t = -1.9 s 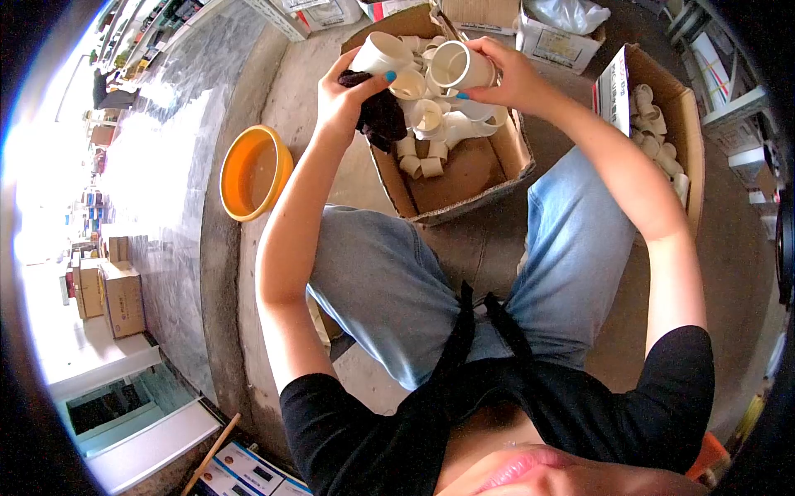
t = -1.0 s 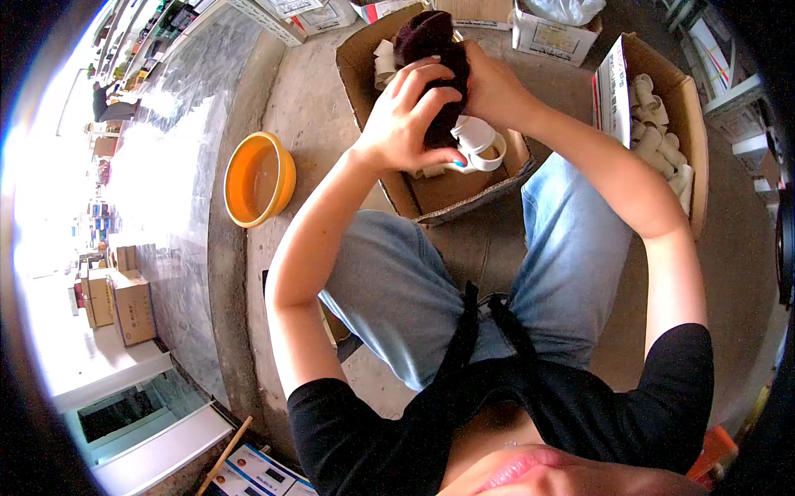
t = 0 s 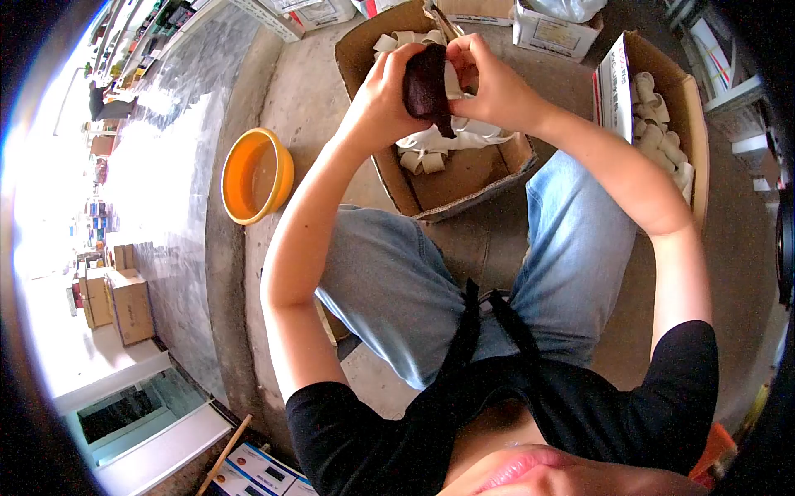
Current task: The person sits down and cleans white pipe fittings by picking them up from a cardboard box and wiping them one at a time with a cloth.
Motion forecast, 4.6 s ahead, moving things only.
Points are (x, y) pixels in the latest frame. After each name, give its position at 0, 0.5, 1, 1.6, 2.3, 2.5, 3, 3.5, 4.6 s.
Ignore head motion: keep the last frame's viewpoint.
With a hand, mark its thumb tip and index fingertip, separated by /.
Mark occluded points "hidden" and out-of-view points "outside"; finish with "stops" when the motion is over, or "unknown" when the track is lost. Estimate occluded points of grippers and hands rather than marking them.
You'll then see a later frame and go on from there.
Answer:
dark brown cloth: (427, 87) (401, 82) (425, 76) (456, 106) (431, 116) (449, 108) (433, 85) (414, 86) (411, 79)
bunch of white pipe fittings: (452, 122) (446, 126) (439, 115) (454, 138) (441, 154) (439, 134) (455, 134) (448, 123) (428, 115)
left hand: (435, 115)/(422, 48) (420, 111)/(398, 39) (427, 102)/(436, 48) (449, 122)/(456, 59) (435, 139)/(439, 86) (438, 115)/(446, 73) (443, 98)/(422, 54) (419, 72)/(420, 66) (431, 79)/(402, 66)
right hand: (446, 105)/(446, 57) (448, 85)/(440, 48) (465, 80)/(451, 79) (460, 85)/(451, 89) (448, 123)/(434, 124) (456, 99)/(445, 96) (462, 95)/(430, 78) (437, 110)/(435, 58) (449, 107)/(430, 58)

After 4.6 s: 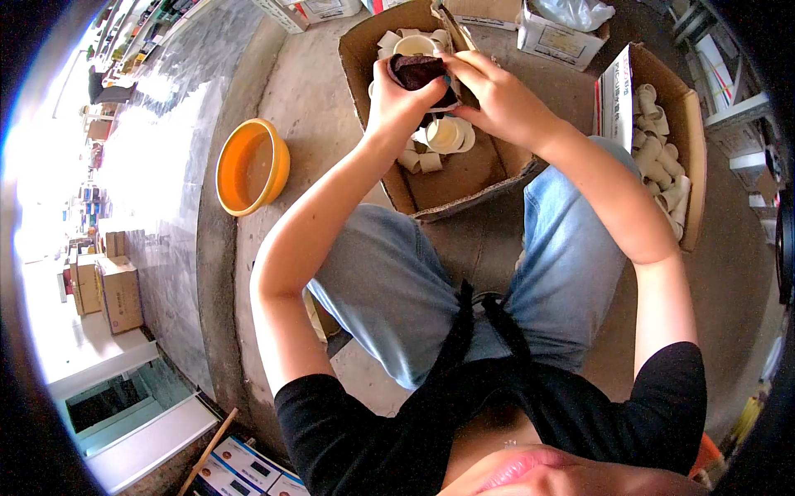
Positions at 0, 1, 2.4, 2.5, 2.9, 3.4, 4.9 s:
dark brown cloth: (420, 77) (423, 76) (403, 77) (411, 70) (416, 72) (400, 71) (402, 73)
bunch of white pipe fittings: (435, 114) (427, 122) (452, 137) (449, 135) (423, 126) (447, 124) (431, 133)
left hand: (441, 78)/(411, 63) (441, 82)/(403, 53) (403, 66)/(434, 55) (426, 67)/(432, 56) (432, 71)/(418, 58) (408, 57)/(435, 40) (408, 61)/(428, 64)
right hand: (457, 107)/(442, 56) (449, 114)/(443, 63) (456, 108)/(447, 49) (456, 108)/(451, 48) (440, 108)/(435, 53) (454, 109)/(452, 48) (450, 122)/(442, 65)

